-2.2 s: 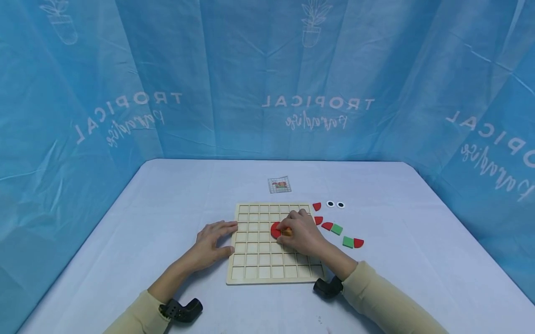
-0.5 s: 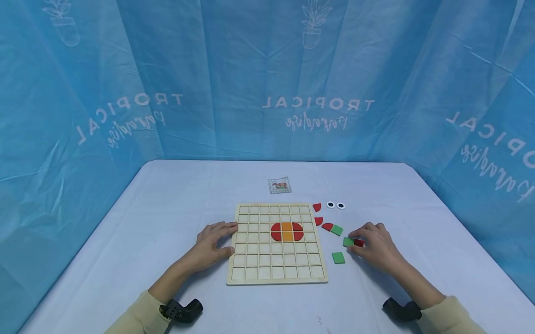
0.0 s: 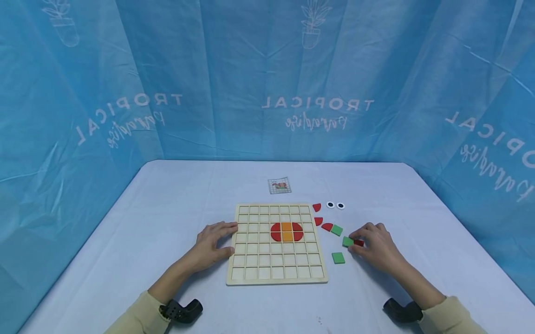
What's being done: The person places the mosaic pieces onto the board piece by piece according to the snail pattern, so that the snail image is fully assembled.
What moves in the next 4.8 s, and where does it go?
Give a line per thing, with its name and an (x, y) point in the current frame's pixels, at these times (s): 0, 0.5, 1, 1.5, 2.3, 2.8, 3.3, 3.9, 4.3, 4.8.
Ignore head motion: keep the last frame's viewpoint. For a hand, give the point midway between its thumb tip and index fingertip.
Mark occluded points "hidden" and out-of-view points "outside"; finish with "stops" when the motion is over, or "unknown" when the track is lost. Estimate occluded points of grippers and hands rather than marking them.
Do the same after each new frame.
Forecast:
green square tile: (348, 242) (319, 238) (291, 242) (288, 246) stops
red quarter-circle tile: (318, 221) (318, 221) (318, 221) (318, 221) (318, 221) (318, 221) (319, 218) (317, 216) (315, 225) (301, 245)
right hand: (342, 241) (314, 239) (286, 244) (283, 246) (301, 227) (317, 221) (314, 219) (311, 217) (306, 227) (293, 245)

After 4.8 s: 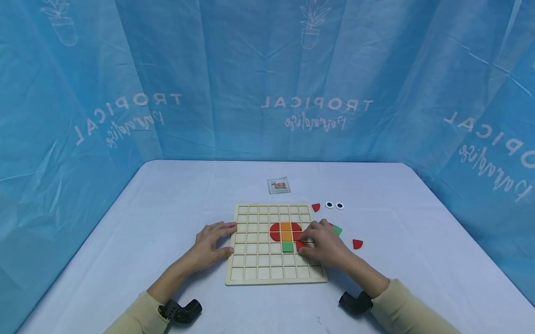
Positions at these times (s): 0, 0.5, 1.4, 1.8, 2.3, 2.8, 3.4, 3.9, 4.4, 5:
green square tile: (337, 258) (337, 258) (337, 258) (338, 257) (336, 256) (307, 246) (277, 245) stops
right hand: (292, 245) (290, 246) (327, 254) (329, 257) (328, 256) (300, 247) (272, 245) (269, 247) (274, 242) (306, 229)

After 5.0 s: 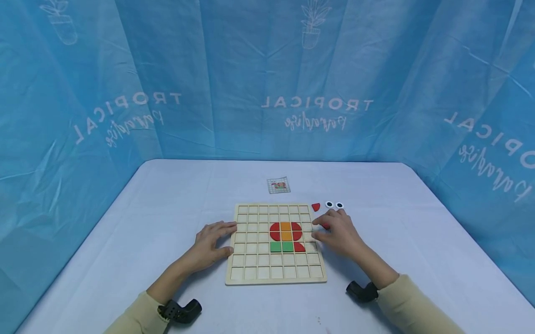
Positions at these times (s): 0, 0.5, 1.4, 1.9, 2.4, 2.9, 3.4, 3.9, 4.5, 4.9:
red quarter-circle tile: (358, 243) (358, 243) (350, 250) (346, 250) (344, 250) (305, 243) (270, 244) (263, 246) stops
right hand: (306, 229) (343, 235) (347, 255) (342, 250) (339, 249) (301, 244) (266, 245) (260, 247) (280, 233) (315, 228)

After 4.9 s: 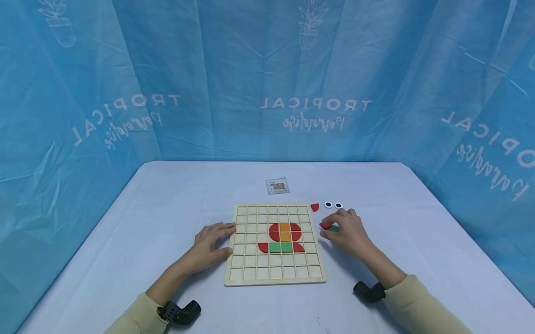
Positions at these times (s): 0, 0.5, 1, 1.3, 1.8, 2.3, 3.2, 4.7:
green square tile: (334, 229) (334, 230) (335, 230) (327, 227) (286, 231) (264, 236) stops
right hand: (315, 228) (329, 230) (330, 230) (321, 228) (281, 231) (259, 235) (268, 232) (316, 225)

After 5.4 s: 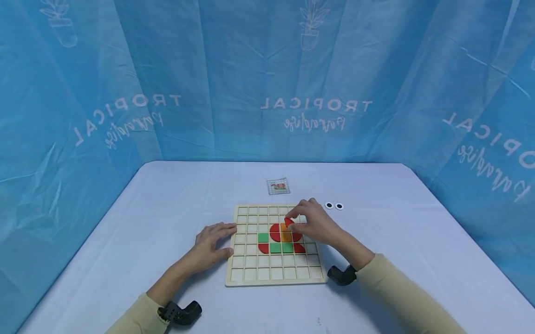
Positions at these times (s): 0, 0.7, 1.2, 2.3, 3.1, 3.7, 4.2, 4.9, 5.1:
red quarter-circle tile: (289, 222) (262, 224) (262, 225) stops
red quarter-circle tile: (316, 207) (316, 207) (316, 207) hidden (317, 207) (326, 223) (325, 222) (324, 222) (326, 227)
right hand: (280, 223) (255, 224) (255, 227) (288, 211) (310, 213) (321, 226) (323, 223) (318, 224) (322, 228)

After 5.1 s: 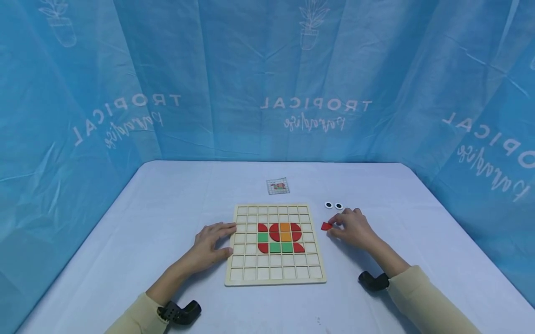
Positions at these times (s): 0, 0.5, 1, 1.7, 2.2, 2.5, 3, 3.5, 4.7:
red quarter-circle tile: (326, 226) (322, 231) (320, 230) (321, 232) (311, 220) (277, 216) (253, 219) (251, 225) (251, 228)
right hand: (322, 227) (321, 231) (315, 230) (315, 232) (304, 221) (273, 216) (249, 218) (246, 224) (288, 205)

